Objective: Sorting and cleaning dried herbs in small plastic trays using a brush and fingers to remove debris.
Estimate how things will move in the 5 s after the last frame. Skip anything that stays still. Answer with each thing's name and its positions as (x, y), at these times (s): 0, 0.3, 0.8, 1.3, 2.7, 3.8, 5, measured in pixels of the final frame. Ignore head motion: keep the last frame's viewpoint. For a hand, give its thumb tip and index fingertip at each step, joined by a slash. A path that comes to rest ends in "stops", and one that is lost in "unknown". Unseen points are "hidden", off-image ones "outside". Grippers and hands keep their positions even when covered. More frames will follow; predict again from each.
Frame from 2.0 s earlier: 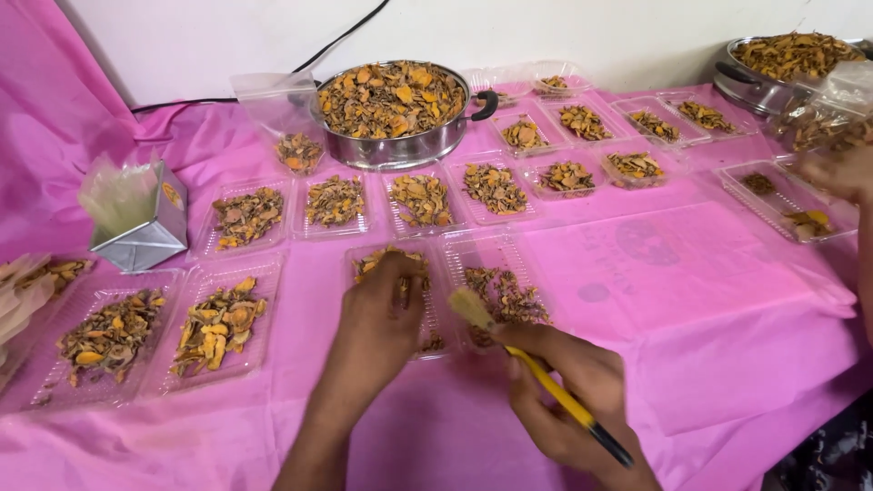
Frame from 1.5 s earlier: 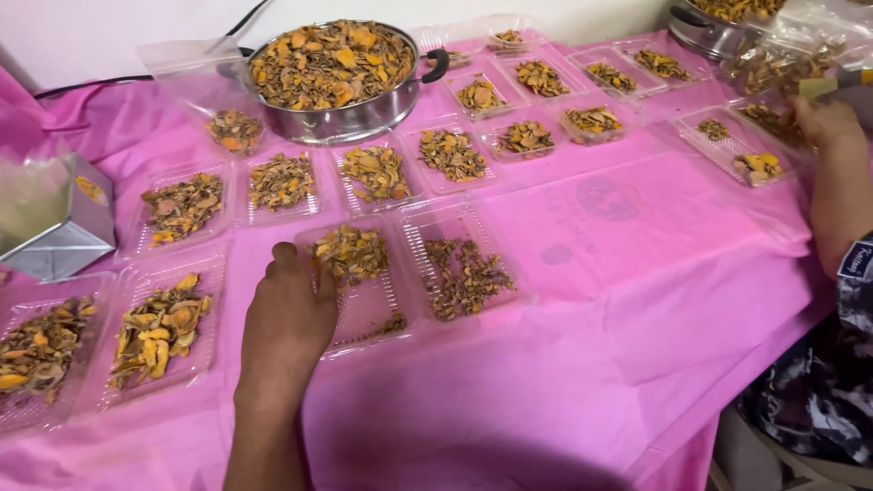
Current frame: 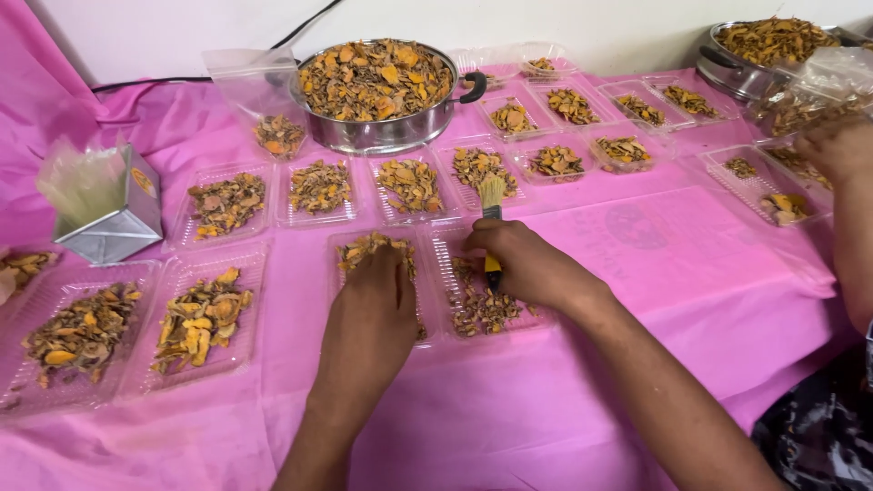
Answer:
yellow-handled brush: (492, 240) (490, 240) (510, 278) (558, 294) (504, 291) (547, 296) (560, 278)
small dried herb piece: hidden hidden hidden hidden (455, 290) (431, 271) hidden
left hand: (402, 271)/(403, 277) (402, 268)/(408, 271) (458, 282)/(467, 281) (431, 285)/(442, 293) (450, 297)/(439, 319) (425, 280)/(431, 278) (438, 332)/(438, 342)
right hand: (490, 279)/(467, 265) (480, 280)/(471, 270) (469, 292)/(462, 291) (600, 319)/(555, 228) (474, 298)/(461, 275) (532, 296)/(534, 240) (515, 326)/(492, 277)

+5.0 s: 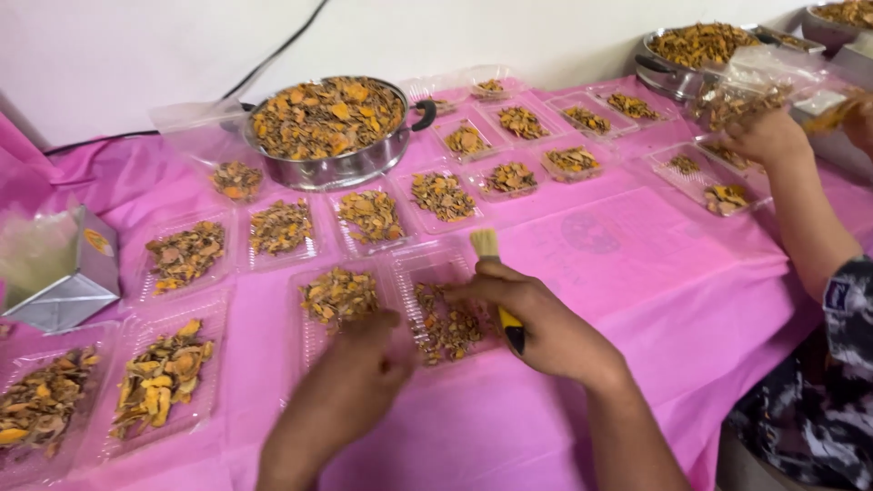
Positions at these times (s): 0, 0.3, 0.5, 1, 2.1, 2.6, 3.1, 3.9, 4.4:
yellow-handled brush: (502, 295) (481, 302) (470, 297) (436, 258) (455, 304) (472, 299) (471, 309) (463, 314) (464, 314)
left hand: (399, 359)/(397, 369) (419, 360)/(401, 348) (418, 355)/(401, 346) (419, 349)/(399, 352) (418, 324)/(425, 323) (408, 330)/(408, 330) (411, 322)/(418, 333) (408, 326)/(404, 349) (409, 331)/(414, 345)
right hand: (461, 347)/(439, 300) (468, 344)/(439, 328) (476, 335)/(442, 332) (464, 288)/(423, 297) (429, 324)/(422, 319) (429, 308)/(429, 304) (434, 315)/(422, 314) (420, 325)/(413, 312) (421, 326)/(413, 319)

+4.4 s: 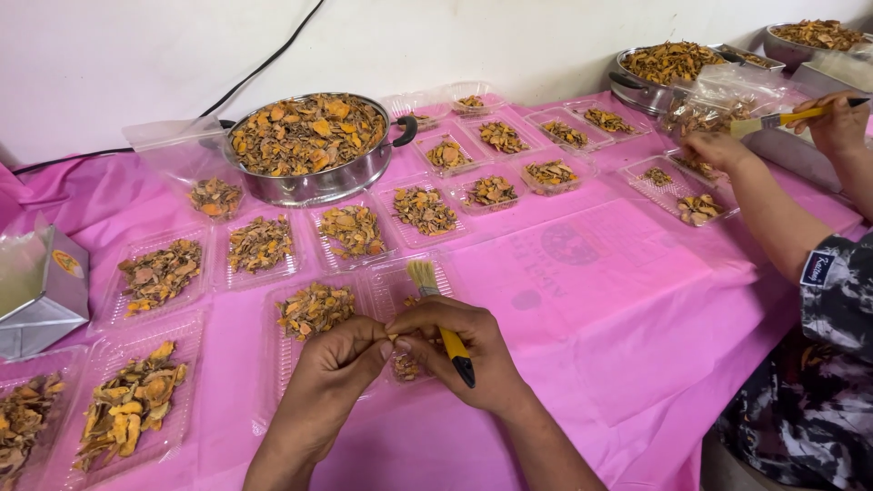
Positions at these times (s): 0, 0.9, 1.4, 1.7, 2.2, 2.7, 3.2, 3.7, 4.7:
yellow-handled brush: (443, 326) (484, 332) (456, 369) (454, 377) (467, 347) (440, 341) (436, 347) (468, 361) (469, 326)
left hand: (390, 344)/(396, 359) (376, 344)/(370, 354) (379, 344)/(370, 357) (370, 345)/(363, 352) (373, 342)/(371, 349) (391, 345)/(385, 362) (387, 341)/(397, 354) (377, 347)/(375, 355) (312, 320)/(318, 311)
right hand: (401, 339)/(392, 332) (465, 322)/(442, 304) (426, 364)/(410, 342) (428, 366)/(411, 357) (443, 328)/(417, 326) (403, 343)/(387, 332) (404, 349)/(393, 347) (441, 357)/(445, 310) (431, 326)/(425, 324)

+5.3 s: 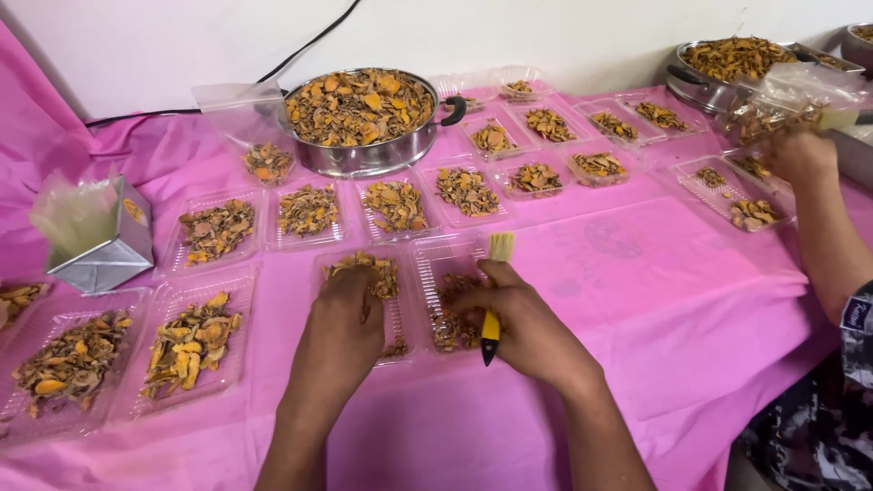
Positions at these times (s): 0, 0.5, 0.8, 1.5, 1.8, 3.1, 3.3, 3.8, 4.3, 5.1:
yellow-handled brush: (494, 303) (503, 296) (507, 280) (485, 287) (486, 295) (546, 315) (521, 334) (547, 330) (497, 321) (531, 364)
small dried herb piece: hidden hidden hidden (443, 282) (442, 294) (436, 305) (437, 305) (439, 308) (447, 305) (436, 297)
left hand: (363, 302)/(374, 309) (431, 316)/(442, 291) (415, 297)/(410, 319) (432, 298)/(439, 301) (438, 306)/(442, 319) (432, 305)/(421, 328) (432, 300)/(425, 324) (434, 303)/(427, 327) (444, 310)/(440, 329) (432, 301)/(427, 321)
right hand: (459, 339)/(445, 316) (472, 299)/(459, 293) (477, 294)/(460, 275) (448, 299)/(446, 283) (451, 308)/(452, 288) (518, 302)/(514, 281) (500, 324)/(476, 312) (535, 321)/(507, 303) (453, 314)/(454, 308) (495, 345)/(505, 308)

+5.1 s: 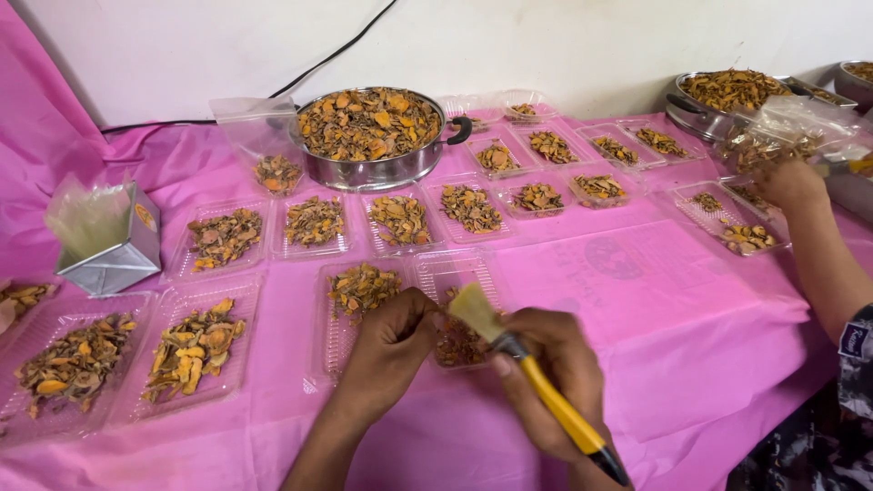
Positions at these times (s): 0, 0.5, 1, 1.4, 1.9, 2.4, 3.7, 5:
yellow-handled brush: (537, 382) (523, 354) (543, 314) (508, 319) (501, 325) (517, 325) (527, 384) (504, 352)
small dried herb piece: (443, 312) (422, 306) hidden hidden hidden hidden hidden hidden
left hand: (439, 317)/(434, 336) (414, 311)/(410, 329) (342, 295)/(339, 298) (349, 296)/(348, 304) (371, 298)/(374, 304) (453, 328)/(456, 329) (428, 322)/(428, 334) (442, 322)/(445, 332)
right hand: (502, 362)/(513, 325) (493, 330)/(488, 317) (530, 300)/(500, 309) (485, 335)/(473, 328) (472, 337)/(462, 326) (462, 319)/(460, 318) (487, 356)/(487, 332) (456, 323)/(455, 318)

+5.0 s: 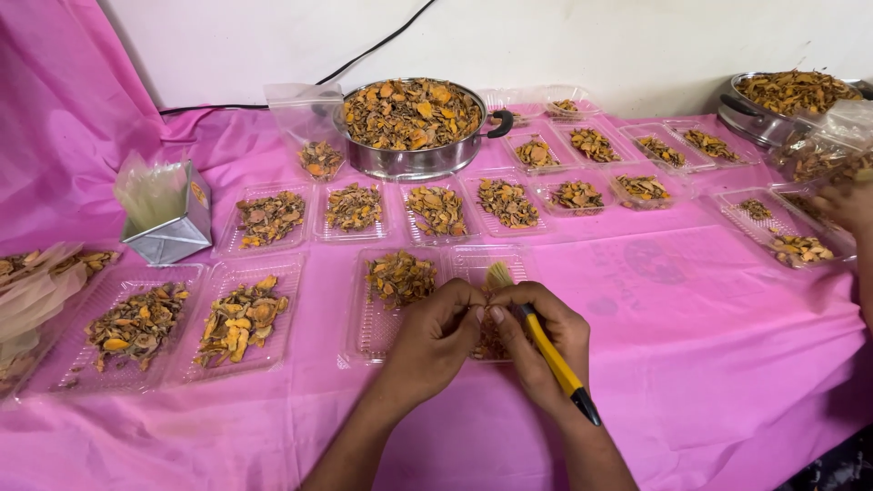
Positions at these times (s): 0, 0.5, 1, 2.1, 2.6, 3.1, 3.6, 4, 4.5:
yellow-handled brush: (543, 344) (544, 352) (543, 371) (583, 312) (550, 299) (534, 307) (550, 299) (542, 304) (535, 310)
left hand: (481, 311)/(483, 320) (469, 319)/(463, 321) (470, 313)/(464, 317) (375, 317)/(355, 298) (373, 315)/(353, 301) (371, 315)/(355, 302) (432, 306)/(438, 312) (497, 320)/(496, 324) (486, 327)/(483, 331)
right hand: (496, 312)/(495, 307) (507, 319)/(501, 285) (498, 345)/(496, 321) (551, 302)/(546, 286) (521, 320)/(503, 299) (503, 329)/(493, 314) (514, 299)/(504, 300) (507, 303)/(499, 309) (499, 308)/(494, 312)

